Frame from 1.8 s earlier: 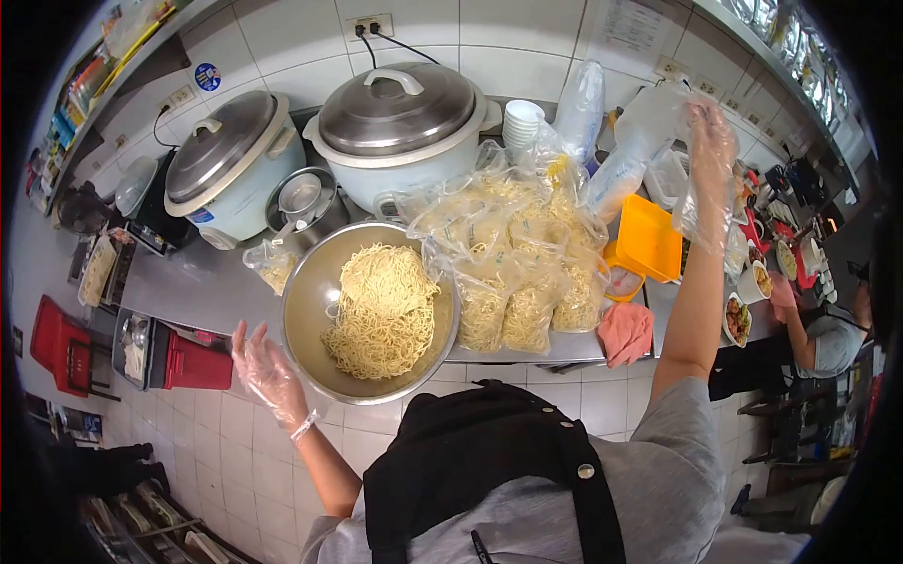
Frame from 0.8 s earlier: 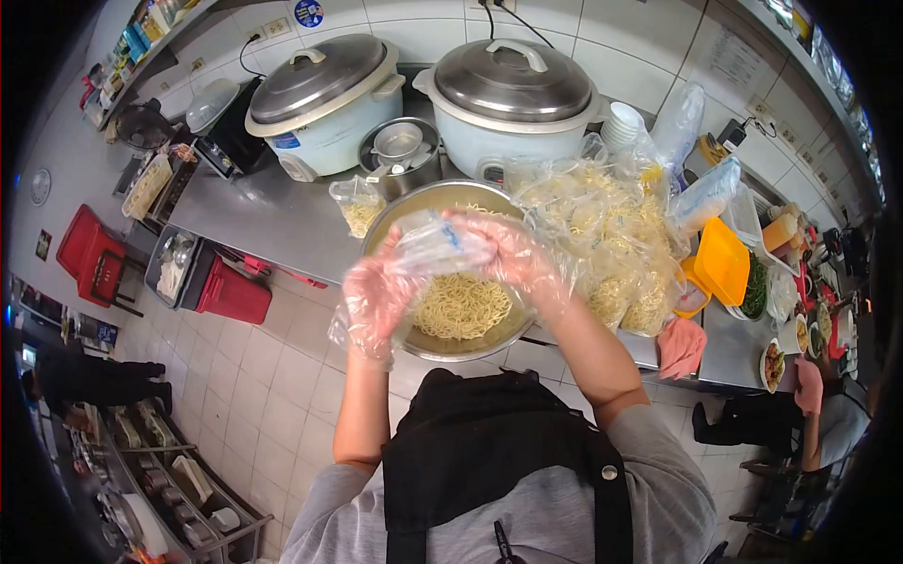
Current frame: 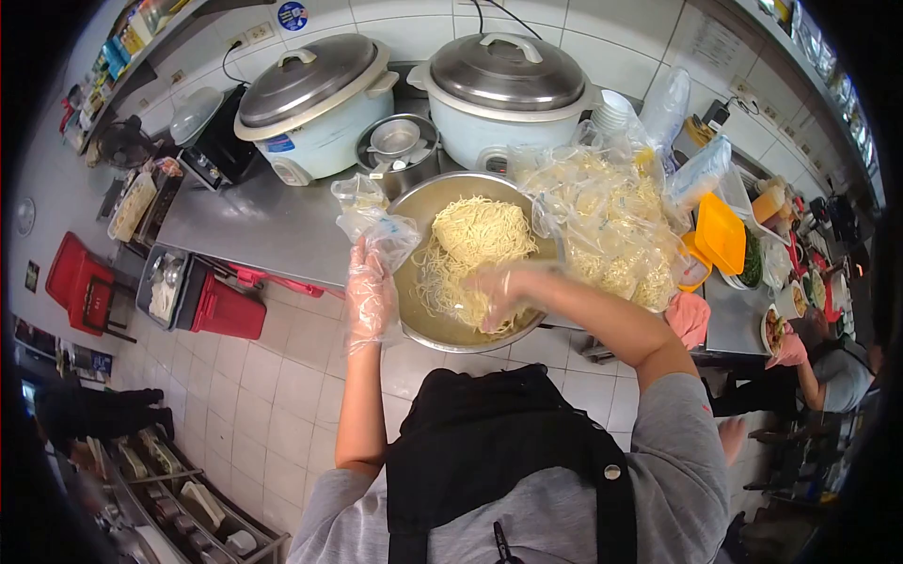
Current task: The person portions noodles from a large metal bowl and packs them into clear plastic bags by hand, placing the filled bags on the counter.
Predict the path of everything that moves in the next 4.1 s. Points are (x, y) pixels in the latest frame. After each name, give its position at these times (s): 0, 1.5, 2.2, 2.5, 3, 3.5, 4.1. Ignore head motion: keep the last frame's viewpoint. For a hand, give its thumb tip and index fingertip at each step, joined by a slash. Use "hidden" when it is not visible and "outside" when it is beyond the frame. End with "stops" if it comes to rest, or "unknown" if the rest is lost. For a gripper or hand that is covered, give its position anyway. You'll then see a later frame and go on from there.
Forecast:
clear plastic bag: (384, 237) (438, 253) (439, 269) (441, 266) (434, 265) (432, 276) (451, 241)
left hand: (383, 257)/(377, 234) (435, 256)/(423, 222) (438, 265)/(430, 229) (436, 260)/(419, 220) (425, 277)/(397, 237) (429, 279)/(404, 239) (432, 243)/(415, 203)
right hand: (484, 310)/(462, 277) (454, 256)/(455, 221) (433, 255)/(423, 244) (442, 244)/(434, 233) (442, 240)/(441, 222) (432, 240)/(411, 229) (482, 211)/(481, 193)

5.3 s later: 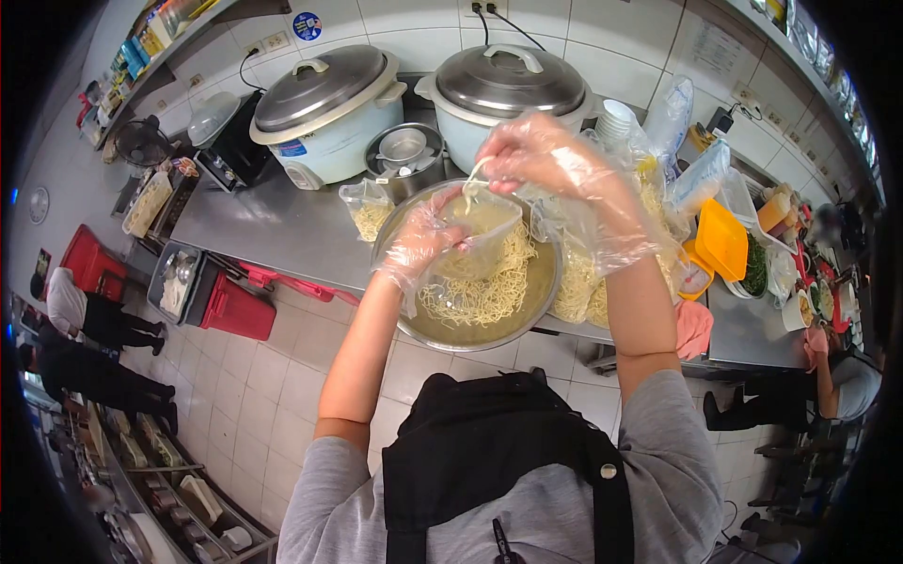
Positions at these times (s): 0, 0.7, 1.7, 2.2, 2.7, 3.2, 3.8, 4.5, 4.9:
clear plastic bag: (483, 233) (589, 195) (732, 224) (731, 228) (577, 200) (309, 234) (364, 208) stops
left hand: (468, 230)/(463, 188) (542, 165)/(550, 132) (426, 266)/(429, 251) (422, 272)/(424, 256) (487, 251)/(459, 188) (284, 212)/(286, 210) (337, 186)/(330, 174) (363, 308)/(344, 294) (396, 282)/(381, 263)
right hand: (489, 169)/(485, 155) (631, 171)/(622, 153) (744, 222)/(752, 211) (745, 206)/(755, 200) (635, 166)/(617, 152) (455, 224)/(446, 206) (521, 295)/(521, 281) (717, 165)/(725, 149) (763, 132)/(764, 125)

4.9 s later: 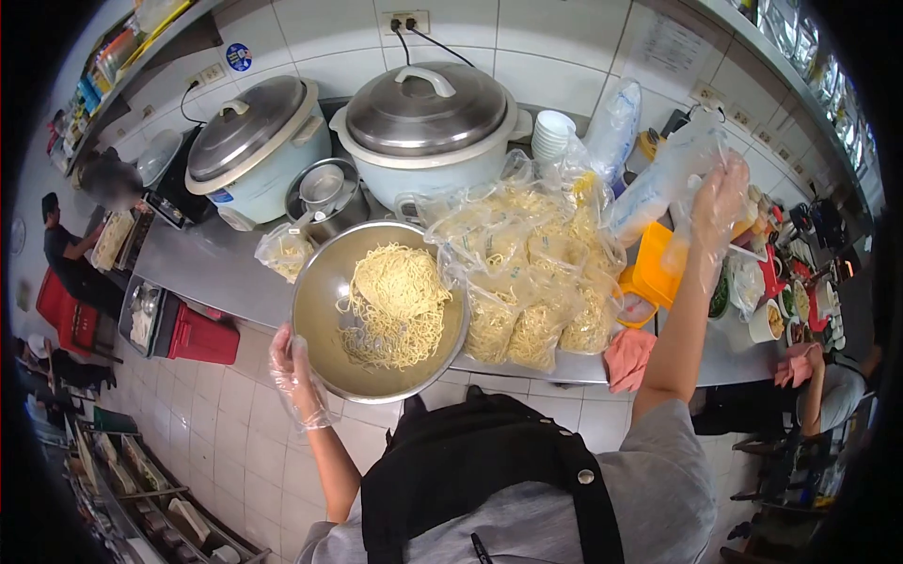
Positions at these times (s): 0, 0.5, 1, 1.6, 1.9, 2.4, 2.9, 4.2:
clear plastic bag: (694, 162) (389, 263) (324, 301) (303, 276) (300, 277) (274, 259) (268, 261) (261, 278)
clump of yellow noodles: (399, 281) (399, 281) (399, 281) (399, 281) (379, 279) (334, 286) (353, 294) (337, 283)
left hand: (300, 344)/(286, 325) (372, 322)/(347, 281) (295, 296)/(297, 271) (291, 295)/(288, 274) (294, 295)/(286, 275) (277, 287)/(261, 261) (270, 286)/(253, 261) (262, 307)/(245, 279)
right hand: (717, 154)/(719, 144) (420, 197)/(416, 187) (355, 277)/(351, 266) (390, 355)/(396, 342) (385, 292)/(384, 261) (321, 255)/(322, 234) (347, 264)/(349, 254) (323, 233)/(333, 224)

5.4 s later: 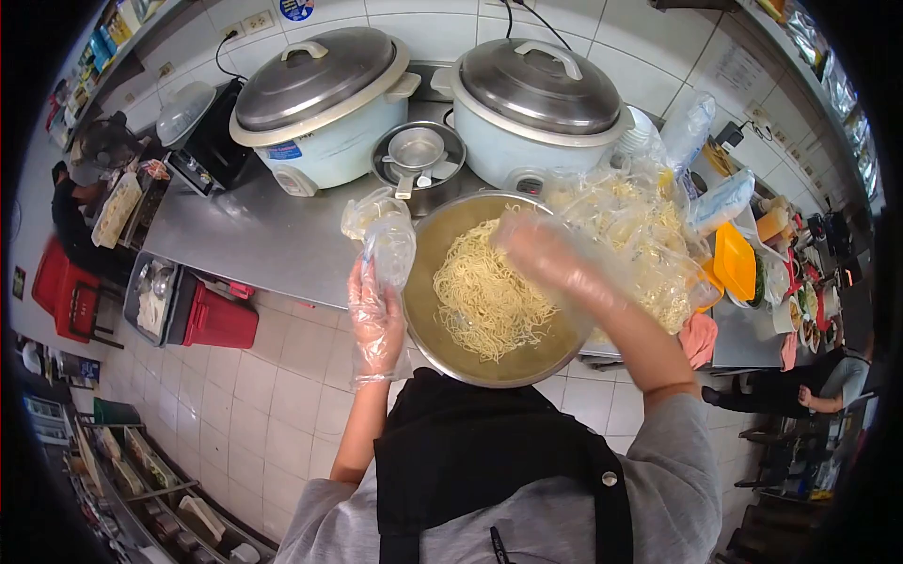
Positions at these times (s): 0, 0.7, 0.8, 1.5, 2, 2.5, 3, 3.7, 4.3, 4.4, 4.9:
clear plastic bag: (389, 250) (383, 256) (383, 251) (403, 220) (402, 230) (400, 236) (406, 224) (456, 219) (522, 247) (509, 235) (515, 182)
clump of yellow noodles: (491, 275) (498, 267) (509, 270) (685, 154) (584, 155) (599, 158) (506, 289) (626, 151) (654, 97) (677, 106) (514, 278)
left hand: (386, 285)/(372, 248) (382, 291)/(363, 253) (381, 286)/(364, 248) (400, 260)/(385, 218) (398, 268)/(383, 227) (396, 274)/(379, 235) (421, 270)/(388, 222) (456, 267)/(459, 228) (491, 285)/(499, 244) (474, 284)/(482, 244) (444, 235)/(475, 184)
right hand: (507, 252)/(497, 237) (505, 294)/(485, 263) (525, 264)/(507, 221) unknown

